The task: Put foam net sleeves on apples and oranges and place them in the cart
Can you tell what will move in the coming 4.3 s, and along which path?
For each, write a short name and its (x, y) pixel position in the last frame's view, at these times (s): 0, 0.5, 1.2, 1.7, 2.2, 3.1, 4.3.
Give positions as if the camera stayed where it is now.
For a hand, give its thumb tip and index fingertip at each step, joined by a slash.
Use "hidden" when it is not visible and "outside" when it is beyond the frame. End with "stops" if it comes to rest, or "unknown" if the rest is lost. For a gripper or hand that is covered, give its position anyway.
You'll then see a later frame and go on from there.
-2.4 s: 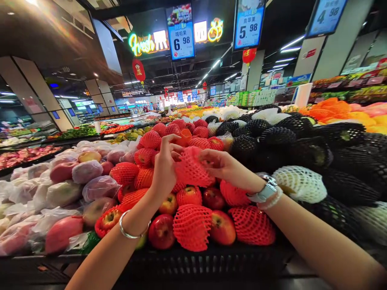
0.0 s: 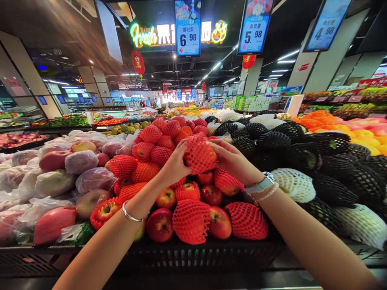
red foam net sleeve: (198, 154) (202, 158) (205, 155) (196, 151) (201, 153) (206, 152) (204, 164)
red-yellow apple: (207, 153) (201, 158) (204, 154) (196, 152) (199, 158) (206, 149) (204, 163)
left hand: (198, 166)/(200, 143) (198, 167)/(198, 147) (212, 182)/(198, 137) (202, 152)/(200, 145) (188, 143)/(200, 146) (215, 170)/(199, 140) unknown
right hand: (212, 146)/(206, 143) (203, 155)/(199, 146) (198, 169)/(201, 141) (215, 146)/(211, 136) (212, 147)/(214, 147) (205, 170)/(202, 139) unknown

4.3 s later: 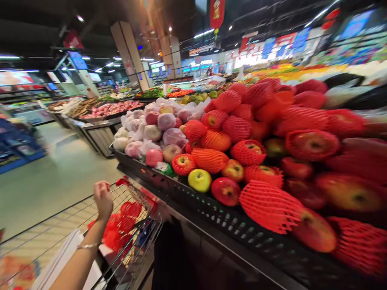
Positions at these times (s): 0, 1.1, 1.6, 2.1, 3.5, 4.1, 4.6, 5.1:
red foam net sleeve: hidden (153, 139) (332, 118) (319, 142) (187, 136) (167, 163) (187, 157) (184, 149)
green apple: (200, 180) (200, 180) (200, 180) (200, 180) (200, 180) (197, 180) (223, 125) (213, 135)

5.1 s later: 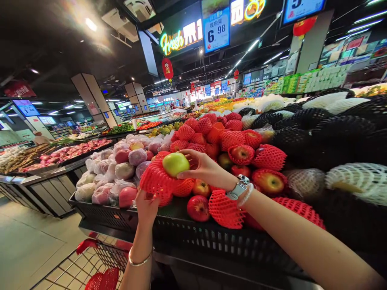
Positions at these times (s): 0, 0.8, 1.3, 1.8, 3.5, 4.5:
red foam net sleeve: (157, 181) (164, 177) (165, 174) (174, 175) (158, 174) (175, 172)
green apple: (176, 164) (179, 168) (179, 165) (185, 168) (164, 171) (176, 168)
left hand: (159, 191)/(155, 183) (170, 187)/(164, 174) (170, 187)/(161, 174) (164, 185)/(170, 187) unknown
right hand: (176, 178)/(174, 155) (182, 180)/(171, 155) (178, 166)/(175, 157) (183, 156)/(189, 167) (179, 170)/(181, 173) (175, 187)/(171, 157)

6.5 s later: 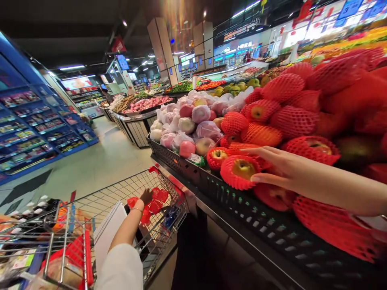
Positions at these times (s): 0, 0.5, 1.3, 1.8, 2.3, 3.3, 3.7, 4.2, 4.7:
red foam net sleeve: hidden hidden (289, 135) (320, 103) (304, 105) (275, 75) (263, 71) (270, 77) (304, 89)
red apple: (274, 194) (274, 194) (274, 194) (274, 194) (274, 194) (274, 194) (264, 189) (285, 172) hidden
right hand: (249, 173)/(237, 151) (245, 171)/(238, 159) (315, 111)/(302, 117) (377, 100)/(368, 98) (324, 119)/(324, 99) (273, 164)/(287, 169) (254, 197)/(262, 176) (279, 177)/(270, 160) unknown

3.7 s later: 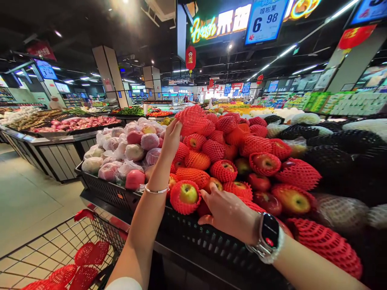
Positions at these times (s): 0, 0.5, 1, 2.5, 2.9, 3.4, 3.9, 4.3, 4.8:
red foam net sleeve: (192, 120) (195, 123) (210, 135) (212, 146) (217, 138) (218, 139) (213, 143) (214, 145) (206, 135)
red apple: (206, 209) (215, 192) hidden (219, 146) (227, 140) (225, 140) (216, 147) (219, 146) (210, 135)
left hand: (182, 116)/(190, 120) (193, 122)/(193, 128) (212, 136)/(209, 125) (225, 152)/(221, 141) (207, 131)/(208, 129) (216, 141)/(216, 137) unknown
right hand: (200, 220)/(203, 197) (212, 197)/(206, 183) unknown

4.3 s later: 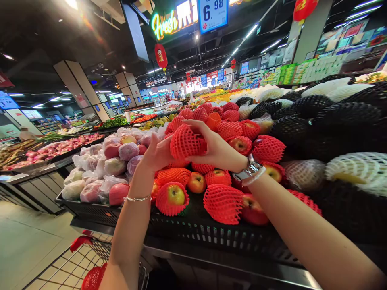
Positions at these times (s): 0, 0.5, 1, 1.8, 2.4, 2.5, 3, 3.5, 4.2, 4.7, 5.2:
red foam net sleeve: (187, 143) (179, 133) (188, 138) (151, 155) (158, 165) (154, 169) (147, 173) (156, 170) stops
red apple: (189, 143) (180, 134) (188, 135) (151, 155) (158, 164) (153, 168) (147, 173) (155, 171) stops
red foam net sleeve: hidden hidden hidden hidden hidden hidden hidden hidden hidden outside (67, 247)
left hand: (163, 134)/(186, 142) (176, 140)/(182, 126) (197, 157)/(182, 128) (156, 166)/(147, 150) (161, 170)/(154, 157) (152, 174)/(147, 157) (144, 183)/(141, 167) (161, 182)/(150, 157) (56, 230)/(74, 224) outside (75, 233)/(84, 228)
right hand: (185, 160)/(180, 122) (190, 134)/(190, 115) (180, 150)/(185, 126) (190, 137)/(187, 136) (185, 153)/(185, 151) (186, 154)/(186, 151) (184, 160)/(183, 153) (181, 165)/(181, 158) unknown

